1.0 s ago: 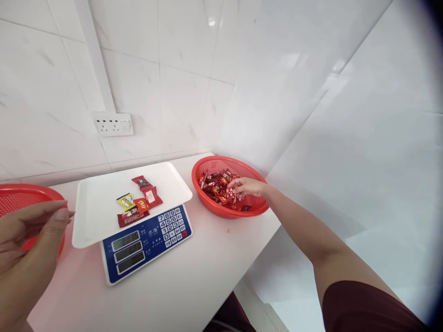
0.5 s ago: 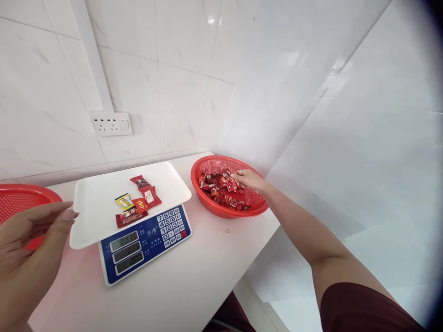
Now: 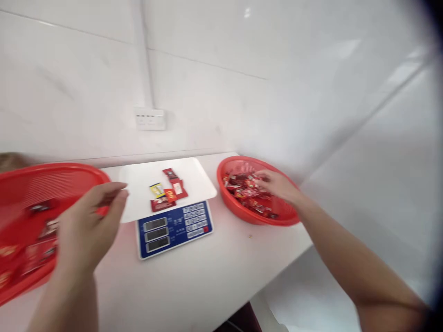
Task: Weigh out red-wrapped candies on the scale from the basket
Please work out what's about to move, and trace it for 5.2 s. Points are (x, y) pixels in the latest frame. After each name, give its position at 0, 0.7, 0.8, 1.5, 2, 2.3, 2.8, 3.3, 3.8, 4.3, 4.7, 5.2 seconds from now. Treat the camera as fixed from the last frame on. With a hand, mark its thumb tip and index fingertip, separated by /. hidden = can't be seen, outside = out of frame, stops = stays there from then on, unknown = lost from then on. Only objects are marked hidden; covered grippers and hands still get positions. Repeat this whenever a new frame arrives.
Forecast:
bright red candy packet: (223, 186) (155, 187) (155, 187) (155, 187) (161, 186) (160, 186) stops
left hand: (124, 194)/(123, 187) (116, 194)/(118, 188) (115, 193)/(116, 187) (118, 184)/(127, 182) (159, 193)/(164, 190) (165, 175)/(169, 176) (171, 176)/(173, 180) (138, 241)/(134, 217) outside/(143, 314) outside/(134, 327) (169, 328)/(173, 301) (184, 316)/(171, 308)
right hand: (253, 181)/(252, 176) (194, 193)/(188, 192) (203, 199)/(198, 198) (165, 298)/(156, 300) (165, 296)/(153, 300) (166, 296)/(154, 299) (167, 294)/(157, 298) (166, 296)/(156, 298) (162, 293)/(156, 288) (163, 290)/(158, 288) (165, 290)/(158, 293) (170, 286)/(161, 294)

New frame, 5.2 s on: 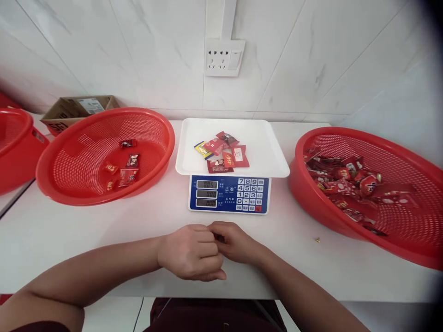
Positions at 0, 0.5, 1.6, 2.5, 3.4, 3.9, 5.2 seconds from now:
yellow-wrapped candy: (201, 148) (201, 148) (201, 148) (201, 148) (201, 148) hidden (214, 154)
red candy packet with white label: (239, 156) (239, 156) (239, 156) (239, 156) (239, 156) (249, 157) (259, 154)
small red and orange candy: (228, 160) (228, 160) (228, 160) hidden hidden hidden (221, 165)
red and black candy packet: (228, 139) (228, 139) (230, 139) (229, 149) (234, 151) (236, 152) (232, 152)
bright red candy packet: (215, 146) (215, 146) hidden hidden (223, 141) (234, 139) (222, 138)
left hand: (225, 280)/(211, 263) (204, 188)/(209, 183) (232, 141)/(235, 134) (234, 158)/(231, 141) (227, 153)/(223, 134) (248, 164)/(246, 149) (220, 165)/(223, 146)

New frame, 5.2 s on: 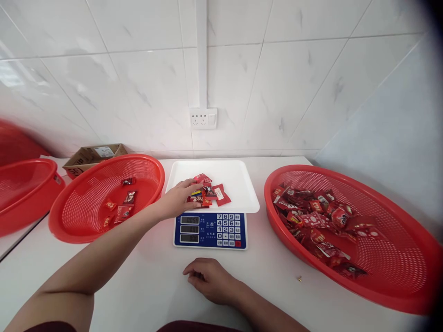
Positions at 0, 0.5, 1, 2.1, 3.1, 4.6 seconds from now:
long dark red candy packet: (197, 199) (207, 202) (196, 200) (192, 202) (195, 202) (186, 199)
bright red candy packet: (203, 180) (203, 180) (203, 180) (197, 180) (220, 192) (210, 181)
left hand: (200, 203)/(204, 186) (206, 200)/(209, 187) (196, 202)/(197, 192) (189, 197)/(194, 195) (190, 203)/(196, 198) (188, 201)/(189, 198)
right hand: (191, 279)/(181, 276) (191, 279)/(181, 276) (190, 282)/(181, 277) (202, 186)/(196, 178) (217, 198)/(218, 191) (223, 201)/(221, 190)

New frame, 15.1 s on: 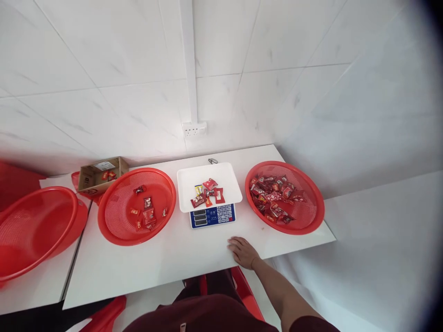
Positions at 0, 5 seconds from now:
right hand: (234, 254)/(227, 249) (323, 202)/(325, 183)

